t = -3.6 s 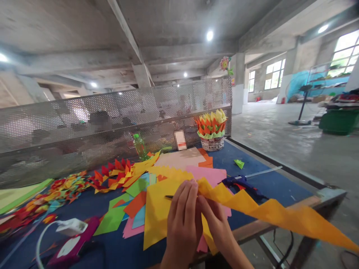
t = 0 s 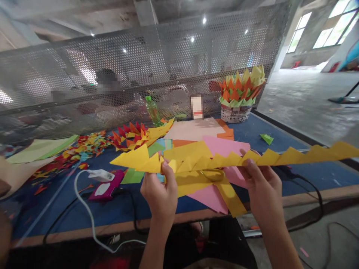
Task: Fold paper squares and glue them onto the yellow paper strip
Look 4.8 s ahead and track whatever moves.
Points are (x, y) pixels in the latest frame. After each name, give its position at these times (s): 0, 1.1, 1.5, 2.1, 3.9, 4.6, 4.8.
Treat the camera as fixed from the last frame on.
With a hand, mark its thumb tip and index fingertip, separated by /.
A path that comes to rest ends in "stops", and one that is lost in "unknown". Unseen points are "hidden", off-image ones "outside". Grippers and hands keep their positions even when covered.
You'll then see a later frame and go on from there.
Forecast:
yellow zigzag paper strip: (212, 162) (206, 171) (207, 174) (206, 169) (196, 142) stops
left hand: (165, 164)/(161, 155) (159, 169)/(138, 159) (172, 169)/(163, 156) (161, 169)/(162, 158) (145, 169)/(139, 156) (158, 160)/(156, 153) (156, 163)/(158, 161)
right hand: (249, 159)/(246, 154) (255, 155)/(309, 136) unknown

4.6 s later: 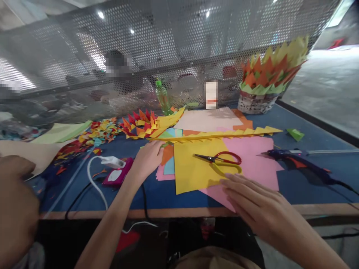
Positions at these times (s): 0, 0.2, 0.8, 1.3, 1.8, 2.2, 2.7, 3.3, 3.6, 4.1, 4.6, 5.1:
yellow paper sheet with a tail: (201, 165) (201, 165) (201, 165) (202, 161) (202, 162) (198, 161) (187, 160) (189, 159) (183, 155) (184, 154) (176, 156) (176, 156)
red and yellow scissors: (220, 161) (220, 161) (220, 161) (220, 161) (221, 161) (212, 163) (198, 165) (201, 164) (186, 162) (185, 161) (182, 163) (182, 163)
blue glue gun: (292, 159) (292, 159) (292, 159) (292, 159) (292, 159) (303, 160) (337, 159) (321, 156) stops
large pink paper sheet: (250, 161) (250, 161) (250, 161) (250, 161) (250, 161) (250, 161) (250, 161) (247, 158) (229, 161) (227, 155) (219, 150) (221, 158)
small pink paper square: hidden hidden hidden hidden hidden (291, 162) (291, 162) (291, 162) (291, 162) (291, 162) (264, 144) (282, 164)
left hand: (169, 150)/(166, 143) (167, 153)/(169, 150) (204, 194)/(211, 179) (203, 191)/(208, 181) (210, 182)/(211, 176) (191, 177)/(194, 172) (180, 181)/(180, 173) (275, 218)/(269, 184) (261, 231)/(251, 196) (263, 212)/(250, 178) (247, 198)/(237, 167) (279, 199)/(270, 180)
right hand: (238, 201)/(223, 193) (257, 209)/(243, 196) (271, 212)/(259, 195) (258, 205)/(244, 191) (273, 193)/(264, 181) (321, 177)/(326, 163) (358, 173)/outside (336, 166)/(354, 162) (334, 168)/(350, 162) (297, 177)/(290, 164) (261, 171)/(255, 152) (291, 209)/(286, 180)

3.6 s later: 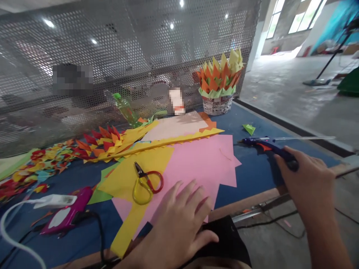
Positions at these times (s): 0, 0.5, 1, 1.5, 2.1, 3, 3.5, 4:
large pink paper sheet: (190, 170) (189, 163) (183, 158) (187, 166) (186, 169) (193, 167) stops
small pink paper square: (237, 161) (237, 161) (215, 147) (230, 164) (234, 171) (246, 180) (227, 160) (216, 162)
small pink paper square: hidden hidden hidden hidden (241, 202) (210, 195) (193, 191) (192, 193)
left hand: (223, 236)/(216, 199) (224, 215)/(214, 181) (209, 204)/(200, 174) (234, 199)/(228, 180) (232, 218)/(228, 198) (164, 188)/(168, 179) (183, 203)/(187, 197) (185, 185)/(188, 186)
right hand: (276, 156)/(285, 148) (250, 171)/(243, 160) (223, 171)/(217, 154) (249, 202)/(241, 176) (247, 216)/(239, 175) (273, 202)/(256, 189) (248, 176)/(238, 166) (210, 196)/(195, 188)

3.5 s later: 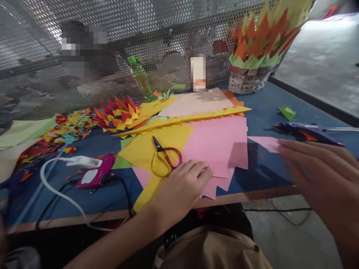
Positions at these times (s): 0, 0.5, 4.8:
small pink paper square: (266, 144) (251, 146) (251, 146)
small pink paper square: (216, 172) (216, 173) (211, 164)
left hand: (204, 181)/(209, 176) (208, 164)/(210, 166) (208, 176)/(210, 160)
right hand: (285, 165)/(281, 152) (235, 179)/(221, 169) unknown

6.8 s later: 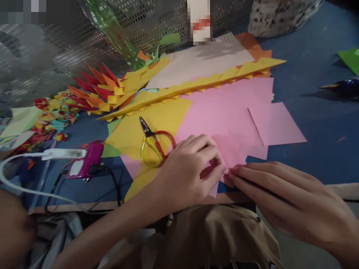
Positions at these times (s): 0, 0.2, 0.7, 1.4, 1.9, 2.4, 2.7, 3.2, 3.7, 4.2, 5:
small pink paper square: (227, 169) (226, 169) (227, 168) (219, 160) (228, 162) (233, 178) (236, 186) (224, 187) (218, 180) stops
left hand: (222, 165)/(219, 169) (221, 164)/(220, 167) (222, 163)/(221, 163) (219, 199)/(220, 170) (226, 200)/(229, 182) (226, 205)/(230, 201) (220, 224)/(227, 212) (218, 160)/(220, 143) (219, 159)/(223, 157) (214, 167)/(222, 162) (203, 175)/(215, 163)
right hand: (256, 190)/(233, 180) (257, 194)/(233, 181) (252, 195)/(232, 183) (260, 189)/(238, 186) (263, 184)/(239, 170) (249, 182)/(230, 167) (243, 182)/(218, 169) (240, 185)/(235, 173) (245, 182)/(229, 177) (247, 190)/(229, 177) (242, 193)/(225, 178)

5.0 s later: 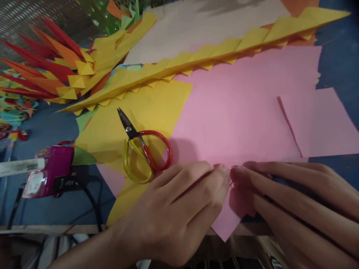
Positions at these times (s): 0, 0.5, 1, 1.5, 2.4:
small pink paper square: (230, 200) (230, 201) (236, 195) (247, 220) (230, 213)
left hand: (214, 204)/(229, 181) (212, 196)/(222, 181) (224, 238)/(226, 206) (218, 248)/(229, 242) (229, 196)/(240, 180)
right hand: (261, 215)/(242, 200) (258, 224)/(248, 197) (263, 202)/(250, 190) (285, 215)/(264, 208) (256, 230)/(243, 214)

